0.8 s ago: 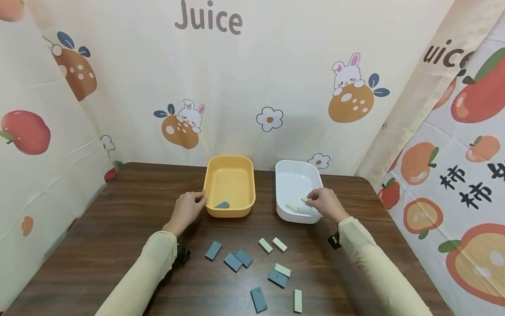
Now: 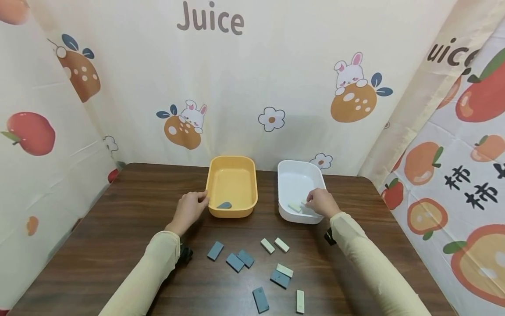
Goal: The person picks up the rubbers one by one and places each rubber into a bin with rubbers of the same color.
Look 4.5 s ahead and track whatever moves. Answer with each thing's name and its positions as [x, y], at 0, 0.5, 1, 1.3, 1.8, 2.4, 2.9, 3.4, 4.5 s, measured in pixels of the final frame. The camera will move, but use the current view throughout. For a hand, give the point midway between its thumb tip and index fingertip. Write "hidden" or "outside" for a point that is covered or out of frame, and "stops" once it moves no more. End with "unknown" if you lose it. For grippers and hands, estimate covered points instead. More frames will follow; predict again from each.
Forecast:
pale green rubber: [305, 205] [302, 207] [299, 208] [294, 206] stops
right hand: [309, 206] [304, 210] [301, 210] [296, 209] [297, 202] [308, 195] [322, 195] [331, 198] [331, 206]

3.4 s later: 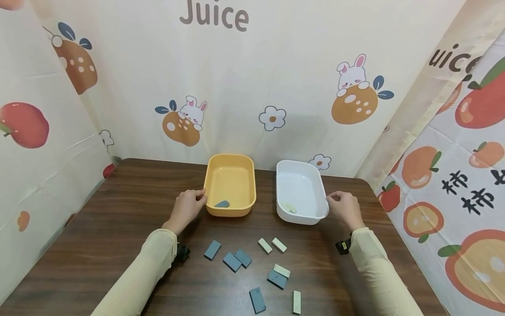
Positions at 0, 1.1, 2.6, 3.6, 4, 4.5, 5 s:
left hand: [204, 193] [204, 193] [204, 207] [212, 236] [213, 244] [214, 246] [216, 250]
right hand: [329, 199] [329, 207] stops

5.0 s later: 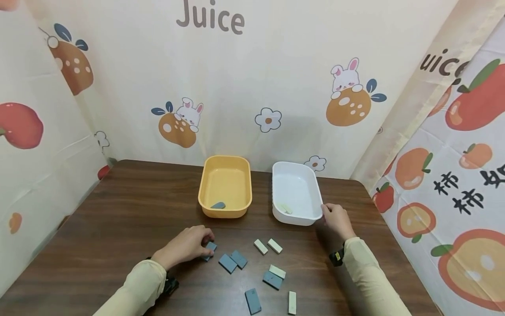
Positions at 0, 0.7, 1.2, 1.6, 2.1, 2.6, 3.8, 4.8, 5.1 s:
blue-grey rubber: [209, 250] [209, 247] [209, 238] [209, 230] [209, 222] [209, 209] [213, 197] [218, 198] [218, 199]
left hand: [211, 251] [212, 251] [214, 241] [215, 230] [214, 222] [214, 210] [217, 198] stops

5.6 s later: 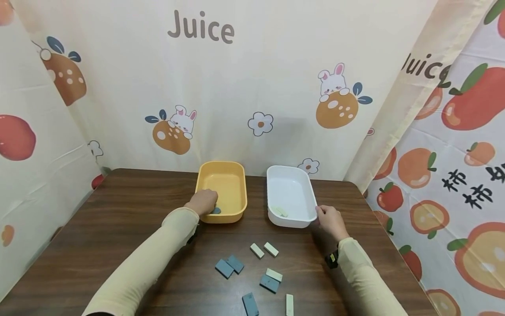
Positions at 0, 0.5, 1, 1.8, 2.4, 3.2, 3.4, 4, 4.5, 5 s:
left hand: [211, 206] [215, 199] [208, 198] [193, 199] stops
right hand: [317, 212] [317, 212] [317, 211] [317, 211] [317, 211] [317, 210] [318, 210] [321, 207] [317, 206] [307, 207]

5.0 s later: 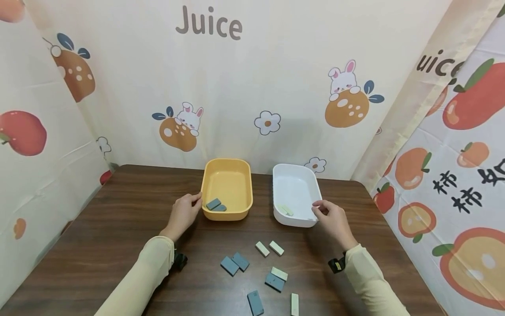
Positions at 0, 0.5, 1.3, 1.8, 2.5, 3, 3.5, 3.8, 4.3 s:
right hand: [315, 208] [301, 217] [284, 237] [278, 243] [275, 247] [272, 249] [274, 248] [275, 247] [278, 243]

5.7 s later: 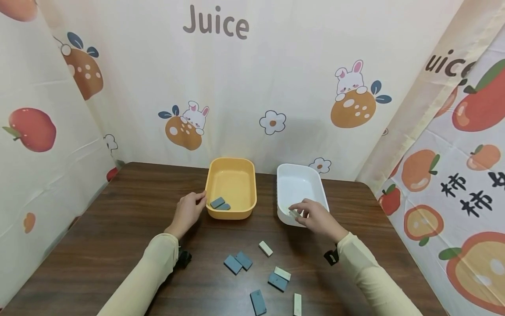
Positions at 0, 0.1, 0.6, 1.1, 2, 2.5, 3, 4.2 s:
pale green rubber: [294, 214] [296, 212] [301, 205] [301, 205] [298, 209] stops
right hand: [294, 216] [294, 214] [300, 206] [302, 205] [301, 211] [298, 213] [297, 205] [328, 204]

